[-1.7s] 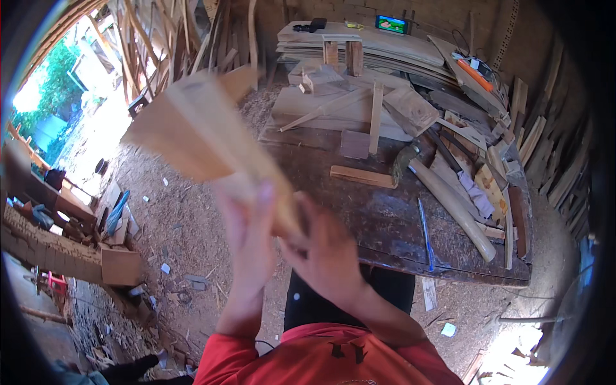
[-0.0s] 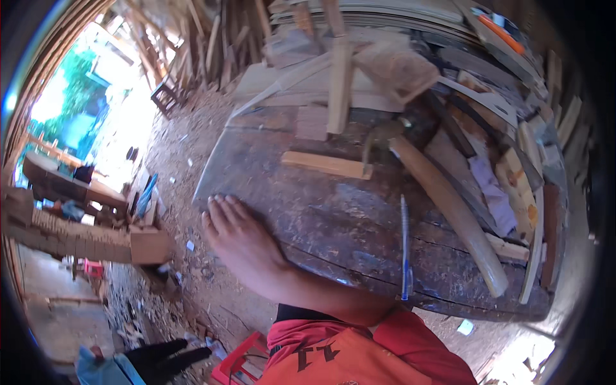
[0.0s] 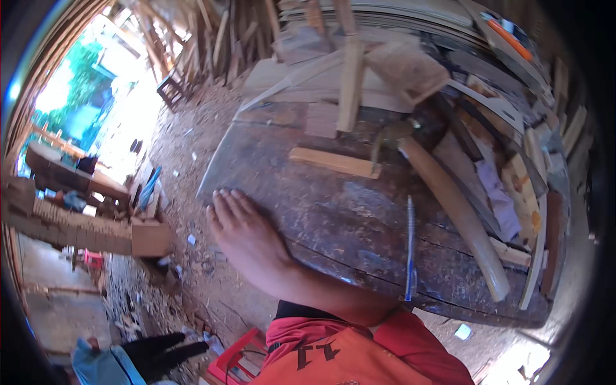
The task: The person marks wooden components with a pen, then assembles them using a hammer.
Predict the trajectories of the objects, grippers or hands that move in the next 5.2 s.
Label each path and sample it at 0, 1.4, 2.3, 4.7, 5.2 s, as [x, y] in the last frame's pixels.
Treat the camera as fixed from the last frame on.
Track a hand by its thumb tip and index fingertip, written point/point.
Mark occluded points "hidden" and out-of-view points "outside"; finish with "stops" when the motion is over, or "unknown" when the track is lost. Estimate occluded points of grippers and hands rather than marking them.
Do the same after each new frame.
wooden leg assembly with side wings: hidden hidden [136, 364] [115, 321] [116, 328]
left hand: [196, 375]/[191, 384] [120, 312]/[119, 315] [133, 358]/[128, 360] [135, 320]/[132, 319] [148, 317]/[141, 313]

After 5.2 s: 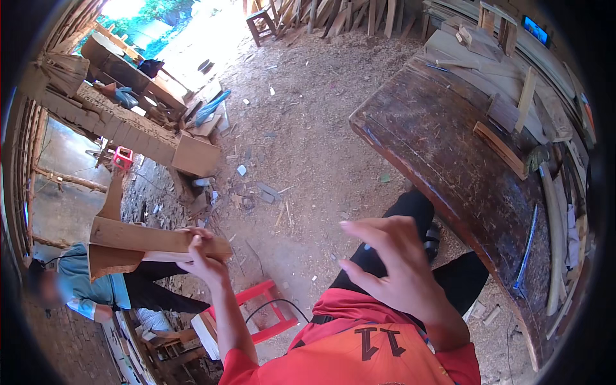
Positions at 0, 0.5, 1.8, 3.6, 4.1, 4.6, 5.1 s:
wooden leg assembly with side wings: [144, 241] [219, 231] [306, 201] [358, 189] [465, 195] [500, 142] [516, 111]
left hand: [199, 238]/[188, 230] [299, 245]/[281, 229] [350, 252]/[355, 218] [387, 216]/[380, 174] [440, 179]/[473, 127] [516, 115]/[504, 68] [519, 119]/[513, 96]
right hand: [353, 263]/[354, 223] [313, 276]/[315, 236] [339, 295]/[331, 288] unknown

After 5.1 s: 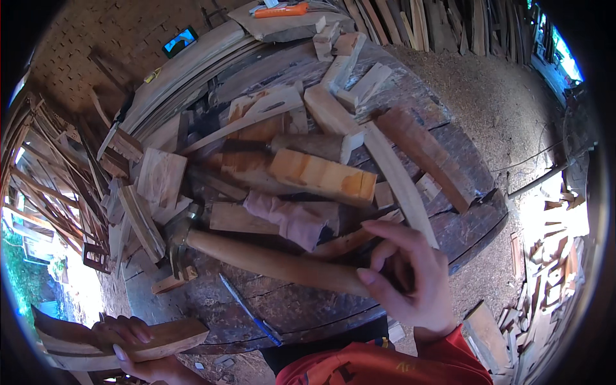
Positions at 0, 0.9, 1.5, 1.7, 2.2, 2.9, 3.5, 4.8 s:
wooden leg assembly with side wings: [111, 344] [111, 285] [111, 311] [111, 321] [113, 335] [113, 332] [115, 336] [105, 347]
curved wooden piece: hidden hidden hidden hidden hidden [336, 34] [147, 212] [170, 331]
left hand: [115, 343]/[109, 314] [171, 317]/[151, 300] [161, 324]/[149, 307] [152, 332]/[144, 306] [149, 325]/[135, 313] [156, 328]/[137, 311] [140, 334]/[131, 314] [113, 339]/[109, 327]
right hand: [371, 273]/[379, 226] [377, 236]/[383, 201] [368, 237]/[369, 211] [370, 141]/[371, 119] [319, 72]/[343, 55] [337, 11]/[343, 31] [196, 283]/[212, 232] [225, 352]/[179, 323]

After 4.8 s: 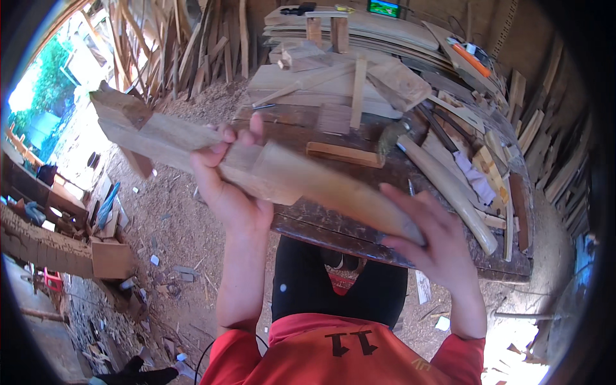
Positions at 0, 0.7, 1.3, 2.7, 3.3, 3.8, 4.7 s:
curved wooden piece: [339, 193] [358, 172] [343, 212] [416, 144] [345, 207] stops
left hand: [219, 145]/[219, 132] [219, 167]/[211, 148] [220, 178]/[211, 158] [227, 167]/[222, 154] [218, 172]/[218, 166] [219, 172]/[219, 166] [212, 159]/[220, 153]
right hand: [398, 243]/[412, 185] [393, 224]/[411, 178] [382, 248]/[392, 201] [427, 212]/[448, 183] [383, 246]/[392, 205] stops

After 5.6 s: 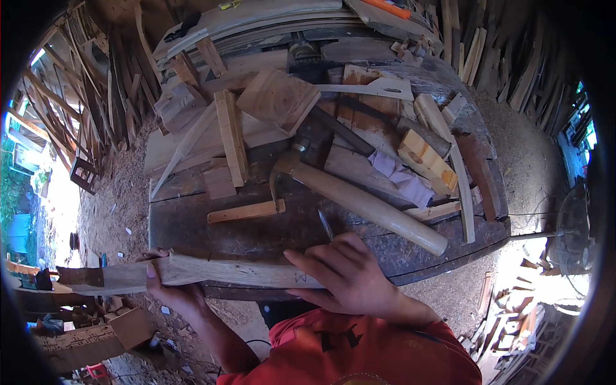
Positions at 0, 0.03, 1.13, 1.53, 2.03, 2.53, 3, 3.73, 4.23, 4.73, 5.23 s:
wooden leg assembly with side wings: [120, 278] [120, 278] [121, 276] [121, 275] [122, 276] [119, 272] [39, 213] hidden [39, 152] [36, 166] [22, 163]
curved wooden piece: [250, 272] [250, 272] [251, 275] [252, 276] [246, 273] [305, 250] [209, 208] [206, 181] [221, 179] [212, 182] [213, 185]
left hand: [150, 267]/[148, 255] [150, 267]/[148, 255] [153, 264]/[150, 252] [151, 265]/[150, 252] [151, 263]/[149, 252] [159, 253]/[147, 244] [63, 222]/[79, 184] [30, 118]/[71, 80] [21, 227]/[90, 61] [71, 221]/[150, 73] [131, 226]/[138, 101]

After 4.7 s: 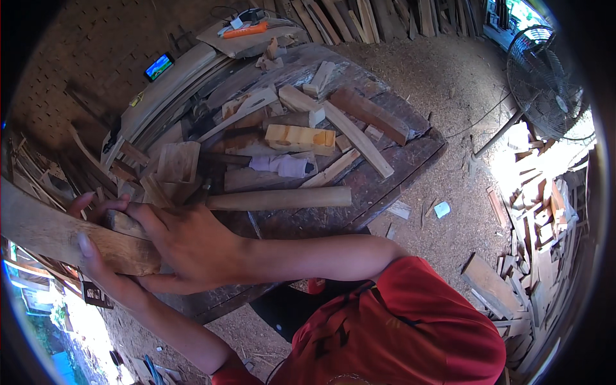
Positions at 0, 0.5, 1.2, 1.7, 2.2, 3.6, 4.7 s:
wooden leg assembly with side wings: [63, 236] [56, 236] [53, 240] [57, 261] [80, 329] [53, 251] [84, 241]
curved wooden piece: [128, 224] [134, 228] [139, 227] [138, 239] [139, 286] [147, 255] [169, 244]
left hand: [78, 241]/[91, 191] [96, 240]/[91, 204] [98, 242]/[98, 209] [97, 257]/[94, 222] [106, 320]/[101, 281] [64, 263]/[77, 243] [93, 243]/[113, 232]
right hand: [149, 279]/[143, 202] [157, 279]/[141, 210] [158, 276]/[150, 213] [161, 284]/[151, 222] [175, 317]/[153, 264] [202, 295]/[199, 275] [213, 286]/[222, 279]

